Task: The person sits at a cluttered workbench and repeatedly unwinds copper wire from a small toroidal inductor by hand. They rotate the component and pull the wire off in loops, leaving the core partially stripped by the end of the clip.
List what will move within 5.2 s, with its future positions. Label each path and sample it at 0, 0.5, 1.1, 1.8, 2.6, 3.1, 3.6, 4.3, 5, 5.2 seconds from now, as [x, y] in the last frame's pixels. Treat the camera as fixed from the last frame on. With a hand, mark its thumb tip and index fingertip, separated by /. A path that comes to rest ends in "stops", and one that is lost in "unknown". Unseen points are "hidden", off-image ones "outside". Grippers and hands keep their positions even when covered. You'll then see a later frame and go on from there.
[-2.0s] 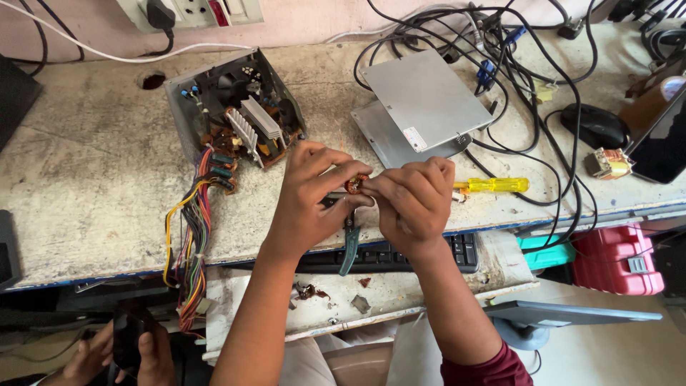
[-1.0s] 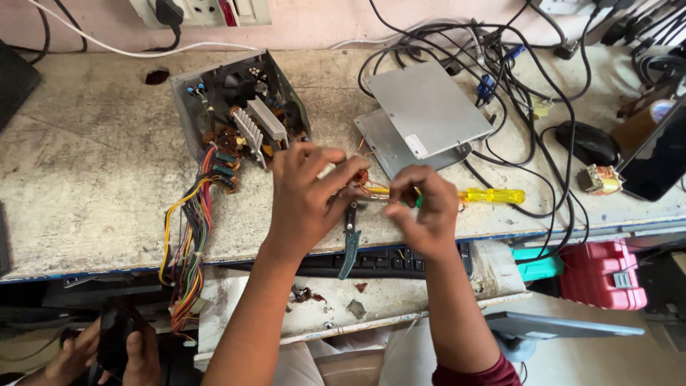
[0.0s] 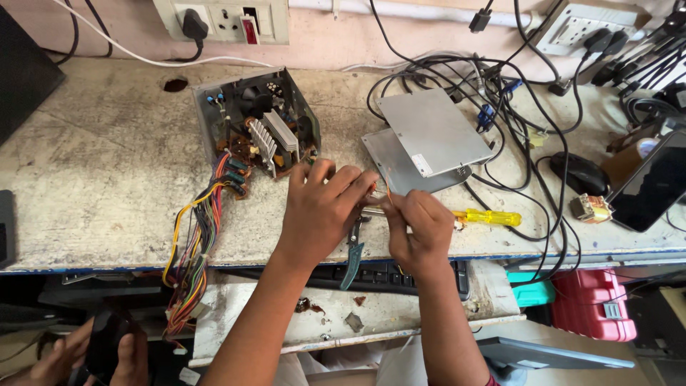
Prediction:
small copper-wound toroidal inductor: [371, 187] [357, 195] [329, 229] [347, 208] [515, 238] [392, 231] [382, 217] [388, 218] [382, 206] [369, 186]
left hand: [368, 197]/[374, 173] [364, 210]/[360, 179] [335, 239]/[338, 217] [359, 221]/[361, 196] [484, 238]/[479, 215] [402, 246]/[393, 218] [385, 233]/[386, 203] [390, 230]/[396, 200] [389, 220]/[391, 191] [377, 200]/[372, 176]
right hand: [389, 202]/[390, 202] [425, 218]/[415, 215] [407, 224]/[448, 213] [359, 219]/[359, 220] [538, 245]/[528, 223] [409, 230]/[409, 224] [399, 209]/[402, 209] [406, 225]/[408, 218] [413, 230]/[418, 232] [388, 234]/[397, 242]

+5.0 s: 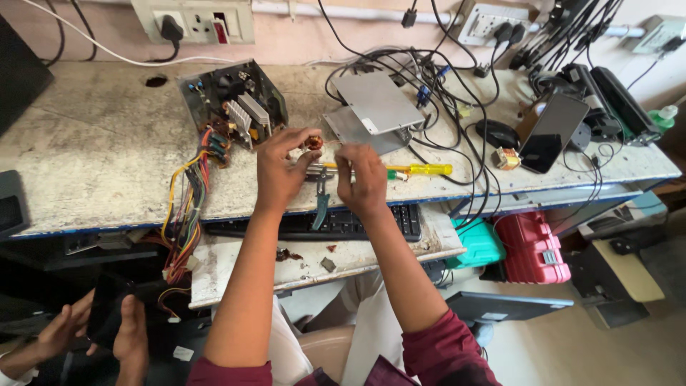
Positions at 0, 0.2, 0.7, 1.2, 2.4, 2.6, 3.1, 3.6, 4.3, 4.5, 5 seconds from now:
small copper-wound toroidal inductor: [314, 143] [304, 132] [323, 146] [320, 143] [323, 150] stops
left hand: [321, 154]/[318, 130] [312, 142]/[306, 124] [329, 157]/[322, 132] [329, 155]/[324, 131] [319, 157]/[312, 150] [322, 161]/[315, 155] [324, 163]/[315, 158] [325, 164]/[317, 151] [319, 158]/[313, 150] [318, 158]/[311, 150] [324, 162]/[317, 152]
right hand: [337, 157]/[338, 155] [324, 169]/[331, 174] [338, 146]/[338, 139] [340, 146]/[340, 144] [344, 152]/[343, 147] [343, 153]/[343, 148] [344, 155]/[343, 155] [339, 160]/[341, 159] [345, 157]/[342, 155] [346, 154]/[345, 157] [340, 157]/[340, 152]

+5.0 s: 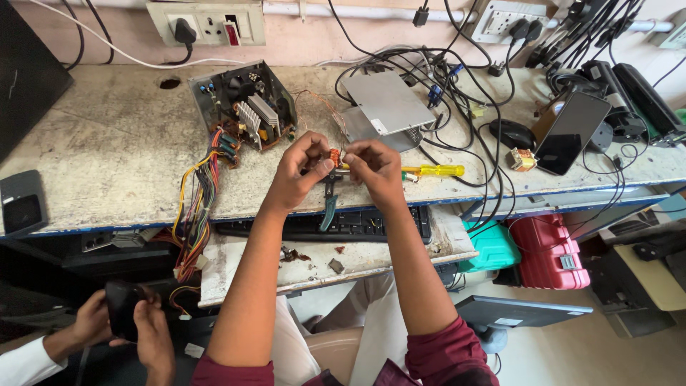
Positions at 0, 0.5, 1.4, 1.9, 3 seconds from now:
right hand: [349, 159]/[349, 154] [358, 152]/[355, 153] [355, 152]/[366, 142] [342, 162]/[345, 144] [346, 165]/[353, 145]

